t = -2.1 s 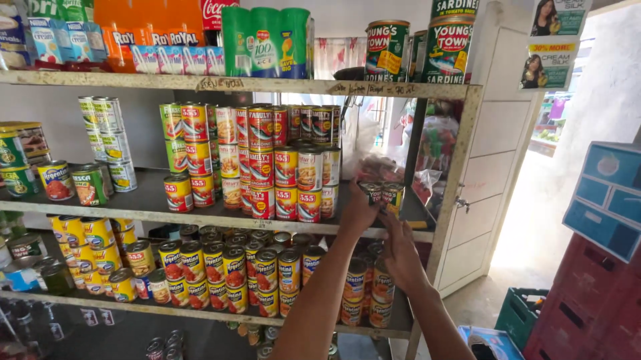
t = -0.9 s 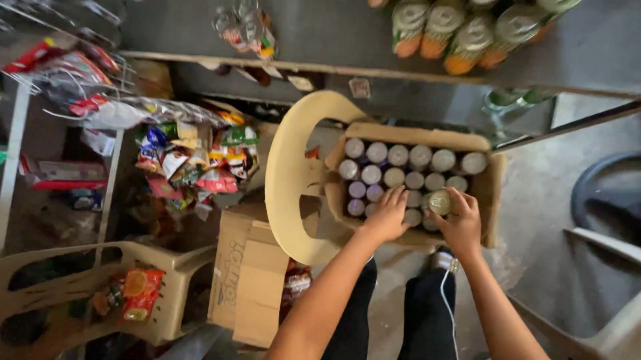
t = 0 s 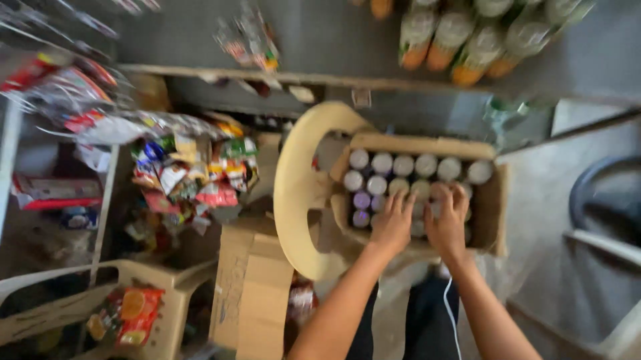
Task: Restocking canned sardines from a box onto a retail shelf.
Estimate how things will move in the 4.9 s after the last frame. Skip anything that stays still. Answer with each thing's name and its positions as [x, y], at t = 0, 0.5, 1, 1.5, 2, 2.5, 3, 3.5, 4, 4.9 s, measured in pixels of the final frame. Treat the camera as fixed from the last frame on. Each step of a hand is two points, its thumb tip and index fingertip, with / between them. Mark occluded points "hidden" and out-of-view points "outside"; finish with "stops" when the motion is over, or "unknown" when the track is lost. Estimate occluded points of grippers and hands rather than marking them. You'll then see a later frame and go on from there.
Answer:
dark Young's Town sardine can: hidden hidden hidden hidden hidden [504, 227] [454, 214] [444, 201] hidden hidden
left hand: [402, 224]/[413, 194] outside unknown
right hand: [427, 204]/[435, 187] outside unknown

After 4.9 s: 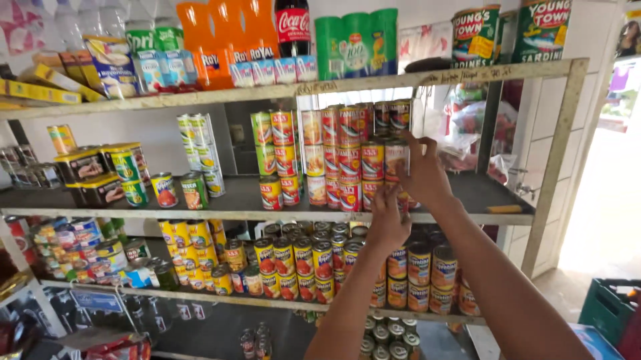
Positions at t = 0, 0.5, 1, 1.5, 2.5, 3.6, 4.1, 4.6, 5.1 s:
white-label can: [397, 160] [401, 166] [410, 312] outside outside hidden hidden hidden hidden
red and yellow 555 can: [410, 190] [410, 190] [410, 190] [410, 190] [410, 190] [410, 190] [413, 217] [394, 304] outside
left hand: [409, 217]/[397, 185] [398, 225]/[386, 198] [383, 303]/[401, 310] outside outside [417, 250]/[410, 220] [408, 257]/[394, 227] [371, 290]/[394, 293] outside
right hand: [399, 165]/[408, 130] [398, 176]/[414, 158] [409, 320]/[417, 290] outside outside [431, 222]/[432, 190] [422, 222]/[426, 211] [409, 314]/[417, 304] outside

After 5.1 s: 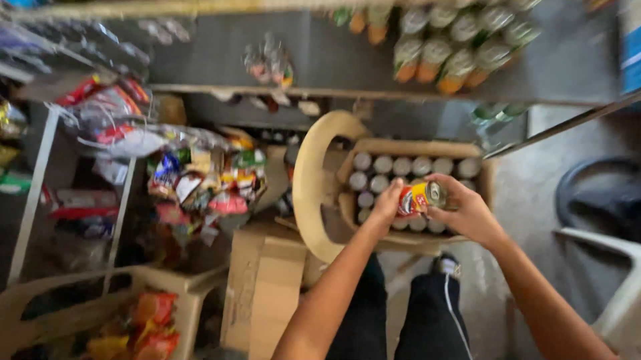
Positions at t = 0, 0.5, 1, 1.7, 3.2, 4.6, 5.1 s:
red and yellow 555 can: [420, 198] [379, 195] [374, 208] stops
left hand: [399, 180]/[412, 188] [381, 215]/[379, 191] [386, 223]/[378, 198] outside unknown
right hand: [426, 211]/[427, 180] [373, 203]/[376, 187] [385, 211]/[384, 191] outside unknown

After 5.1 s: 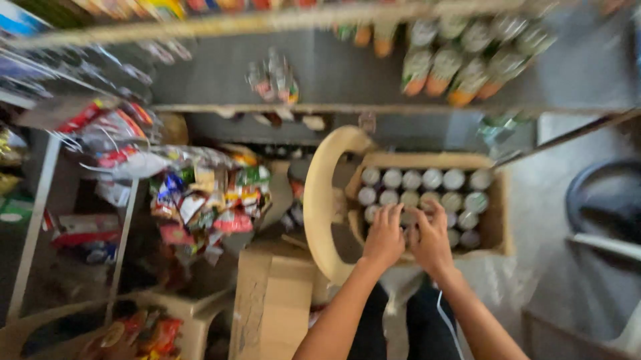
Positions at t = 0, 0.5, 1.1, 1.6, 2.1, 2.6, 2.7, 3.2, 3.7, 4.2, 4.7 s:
white-label can: hidden hidden hidden outside [451, 259] [426, 232] [424, 230] hidden hidden hidden hidden
left hand: [401, 229]/[399, 204] [605, 104]/[628, 55] unknown
right hand: [412, 227]/[410, 206] [621, 115]/outside unknown

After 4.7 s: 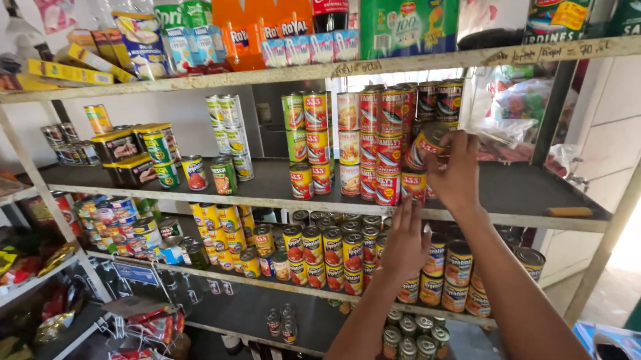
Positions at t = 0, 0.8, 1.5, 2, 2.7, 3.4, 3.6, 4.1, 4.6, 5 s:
red and yellow 555 can: [428, 146] outside outside hidden hidden hidden hidden hidden outside outside
red and yellow 555 can: [414, 186] [414, 186] [414, 186] [414, 186] [414, 186] [431, 192] [434, 213] outside outside outside
left hand: [430, 231]/[416, 202] outside outside outside [432, 256]/[432, 227] [433, 238]/[424, 206] [410, 229]/[402, 214] outside outside outside
right hand: [426, 155]/[446, 142] outside outside outside [448, 251]/[447, 228] [439, 201]/[445, 190] [444, 230]/[454, 225] outside outside outside

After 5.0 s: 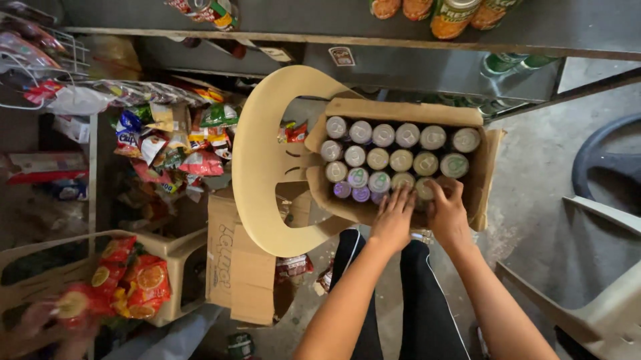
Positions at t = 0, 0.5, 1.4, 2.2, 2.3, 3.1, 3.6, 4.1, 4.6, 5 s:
red and yellow 555 can: [427, 189] hidden hidden hidden hidden [400, 209] [400, 209] hidden hidden hidden
white-label can: hidden hidden hidden hidden hidden [436, 242] [425, 211] hidden hidden hidden
left hand: [404, 225]/[413, 190] [430, 195]/[439, 166] unknown
right hand: [435, 205]/[428, 181] [449, 198]/[458, 172] unknown

